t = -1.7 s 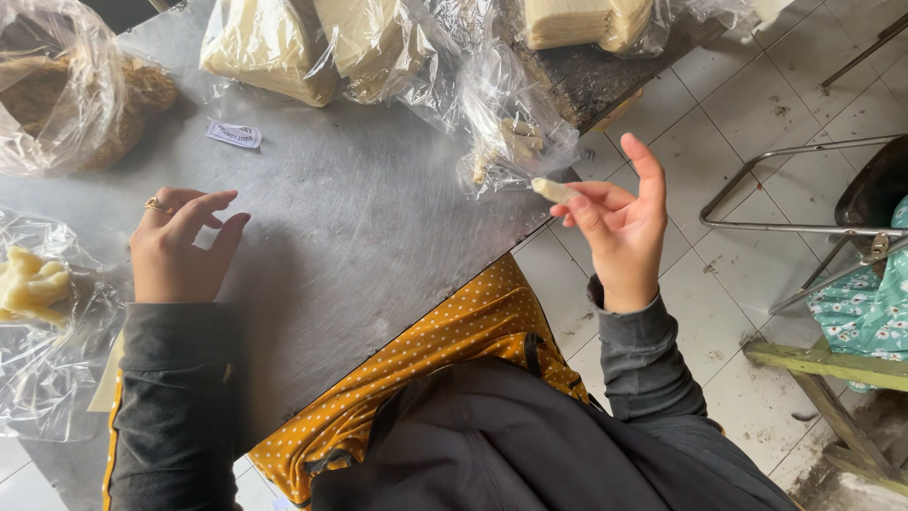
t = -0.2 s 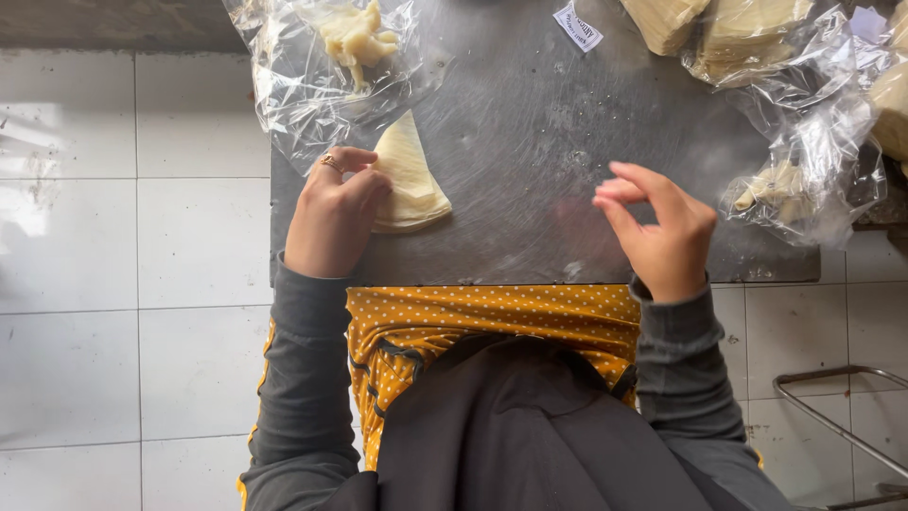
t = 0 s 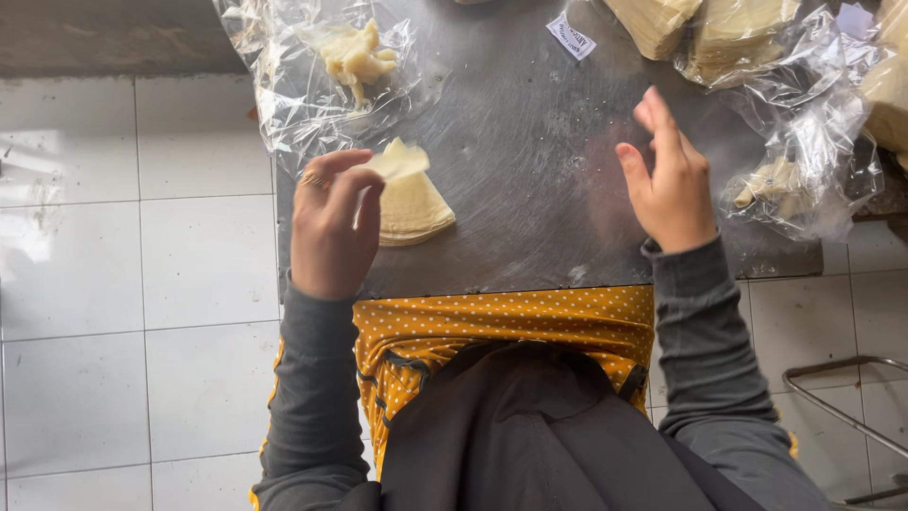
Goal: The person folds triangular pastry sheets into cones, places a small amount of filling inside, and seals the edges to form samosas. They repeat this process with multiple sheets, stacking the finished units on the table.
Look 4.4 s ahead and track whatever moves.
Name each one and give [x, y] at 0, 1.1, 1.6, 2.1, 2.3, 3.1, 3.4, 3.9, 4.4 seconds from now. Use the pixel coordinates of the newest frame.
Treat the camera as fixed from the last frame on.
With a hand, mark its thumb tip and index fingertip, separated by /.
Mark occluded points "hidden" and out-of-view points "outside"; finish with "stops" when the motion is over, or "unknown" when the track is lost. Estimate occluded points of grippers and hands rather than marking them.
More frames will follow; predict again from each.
triangular pastry sheet: [396, 162] [12, 435] [290, 254] [603, 171] [629, 74] [589, 116] [585, 114] [583, 110] [587, 94]
left hand: [373, 186]/[372, 183] [2, 467]/[2, 443] [319, 272]/[289, 268] [609, 176]/[605, 120] [592, 87]/[588, 61] [545, 143]/[541, 148] [546, 141]/[550, 144] [547, 142]/[553, 146] [547, 124]/[550, 129]
right hand: [615, 143]/[652, 87] [443, 327]/[432, 277] [489, 337]/[475, 261] [617, 187]/[628, 81] [633, 85]/[678, 11] [602, 106]/[591, 53] [591, 86]/[581, 36] [588, 95]/[582, 51] [589, 78]/[587, 33]

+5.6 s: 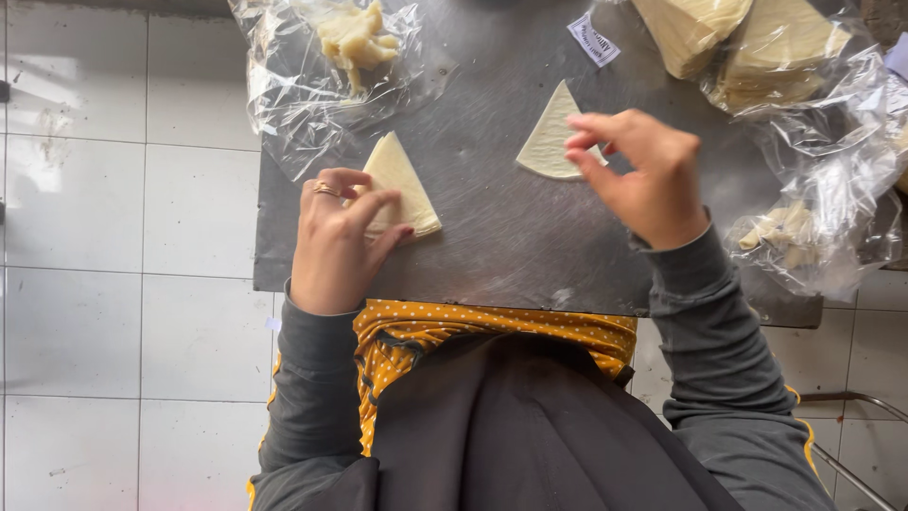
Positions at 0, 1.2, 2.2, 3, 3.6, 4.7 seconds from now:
triangular pastry sheet: [399, 185] [384, 191] [386, 193] [353, 176] [411, 193] [431, 219]
left hand: [402, 224]/[391, 194] [378, 236]/[380, 229] [387, 222]/[382, 217] [330, 167]/[332, 166] [405, 214]/[419, 203] [414, 224]/[417, 224]
right hand: [566, 152]/[570, 119] [426, 230]/[388, 196] [418, 207]/[394, 146] [421, 188]/[440, 116] [427, 225]/[446, 161] [444, 226]/[460, 123]

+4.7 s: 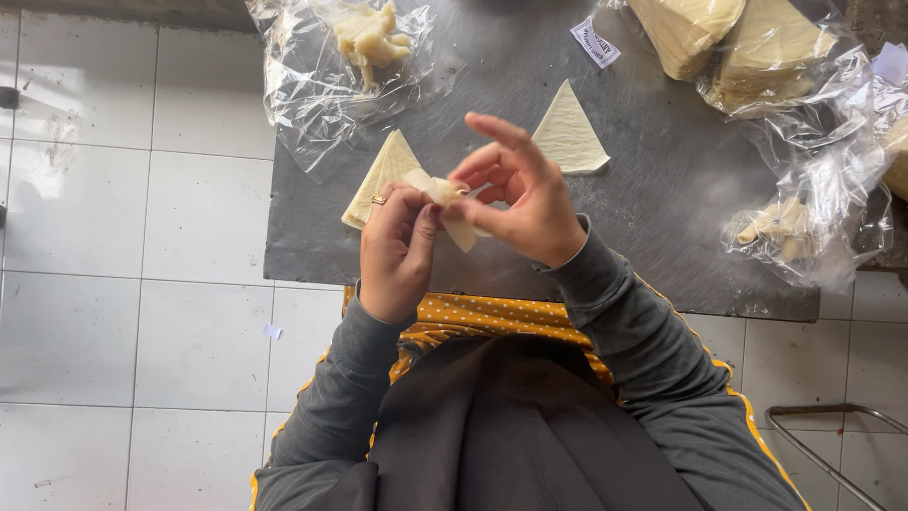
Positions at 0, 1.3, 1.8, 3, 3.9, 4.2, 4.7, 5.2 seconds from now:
triangular pastry sheet: [448, 202] [579, 143] [562, 155] [559, 156] [557, 154] [557, 159] [557, 149] [557, 149]
triangular pastry sheet: hidden [430, 158] [430, 158] [430, 158] [430, 158] [430, 158] [424, 175] [422, 193]
left hand: [431, 208]/[433, 208] [564, 148]/[571, 148] [532, 171]/[548, 165] [527, 164]/[532, 155] [523, 163]/[530, 156] [461, 174]/[453, 153] [436, 218]/[427, 211] [412, 207]/[407, 170]
right hand: [460, 209]/[477, 110] [614, 140]/[633, 86] [608, 167]/[609, 107] [604, 172]/[607, 113] [604, 173]/[605, 119] [615, 166]/[621, 116] [537, 193]/[537, 159] [448, 202]/[453, 125]

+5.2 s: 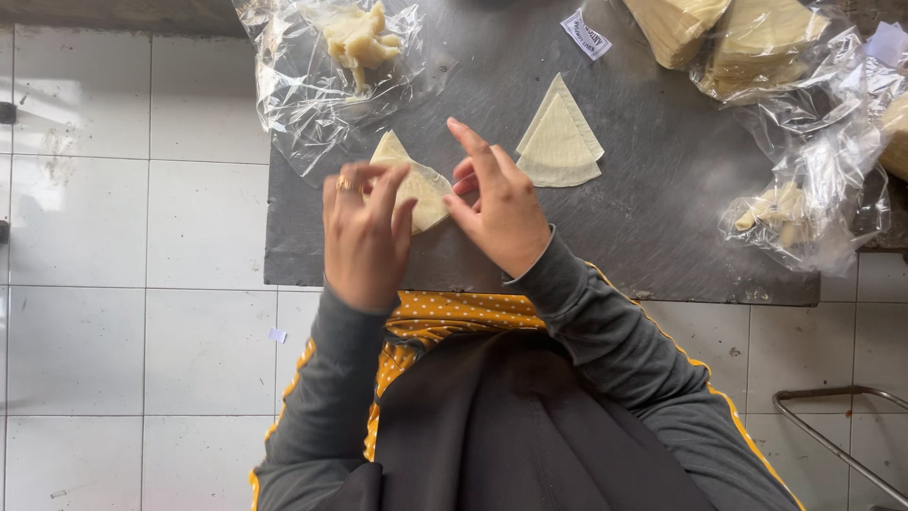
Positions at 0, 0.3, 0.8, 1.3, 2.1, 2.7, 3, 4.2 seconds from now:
triangular pastry sheet: [420, 192] [435, 208] [556, 178] [578, 193] [591, 163] [573, 175] [576, 166] [623, 58]
left hand: [411, 206]/[405, 169] [424, 209]/[434, 164] [521, 173]/[531, 156] [532, 198]/[542, 189] [535, 179]/[545, 175] [539, 196]/[537, 188] [541, 181]/[547, 166] [565, 94]/[574, 79]
right hand: [447, 200]/[450, 123] [462, 195]/[467, 121] [594, 167]/[630, 92] [611, 199]/[614, 148] [608, 171]/[621, 127] [595, 194]/[598, 158] [616, 167]/[608, 137] [642, 87]/[657, 45]

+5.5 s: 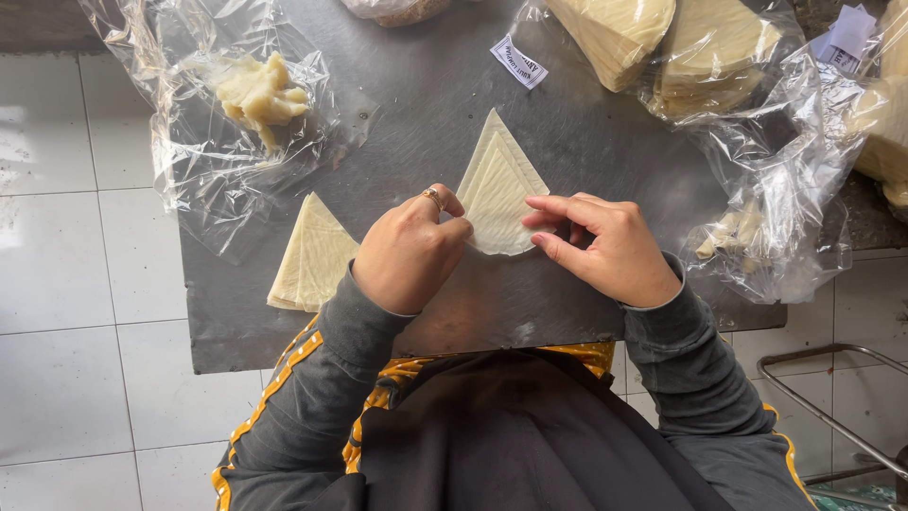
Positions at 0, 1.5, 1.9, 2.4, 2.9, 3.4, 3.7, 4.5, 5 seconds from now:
left hand: [453, 235]/[455, 239] [452, 237]/[458, 240] [452, 237]/[455, 240] [452, 237]/[454, 240] [477, 253]/[457, 239] [464, 226]/[450, 220] stops
right hand: [543, 239]/[529, 197] [542, 247]/[528, 207] [541, 249]/[526, 210] [539, 253]/[523, 218] [555, 204]/[549, 179] [500, 126]/[488, 112] [496, 126]/[481, 114] [495, 131]/[466, 112] [493, 123]/[464, 91]

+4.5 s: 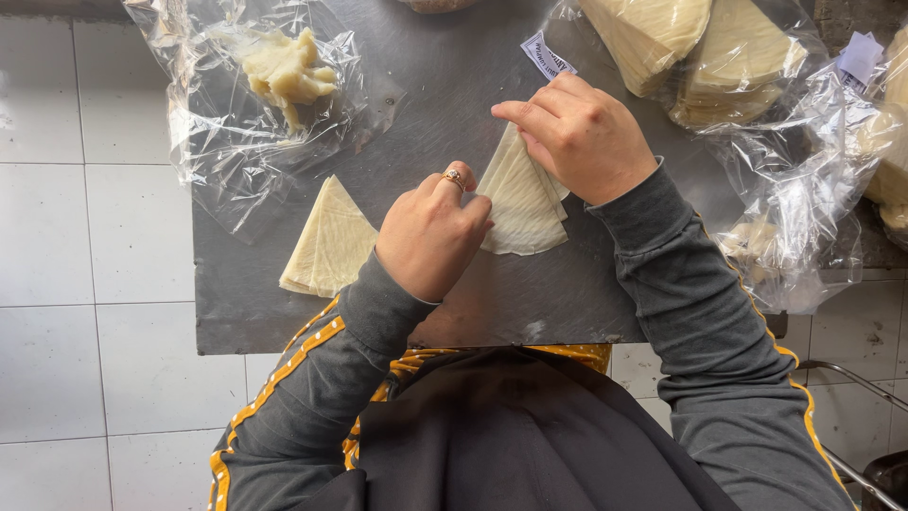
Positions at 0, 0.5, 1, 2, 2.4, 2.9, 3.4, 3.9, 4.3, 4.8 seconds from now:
triangular pastry sheet: [331, 243] [331, 243] [331, 243] [331, 243] [331, 243] [332, 258] [445, 286] [539, 255] [537, 236] [533, 237]
left hand: [488, 223]/[471, 216] [487, 222]/[472, 215] [487, 224]/[472, 216] [491, 221]/[475, 216] [367, 240]/[342, 236] [378, 289]/[374, 286] [419, 307]/[369, 284] [512, 264]/[514, 252] [511, 248]/[511, 231] [505, 245]/[497, 228]
right hand: [524, 127]/[499, 104] [522, 119]/[499, 83] [524, 113]/[503, 79] [545, 115]/[533, 88] [523, 137]/[525, 118] [496, 210]/[487, 195] [477, 285]/[449, 184] [552, 236]/[571, 154] [543, 211]/[570, 138] [542, 212]/[566, 159]

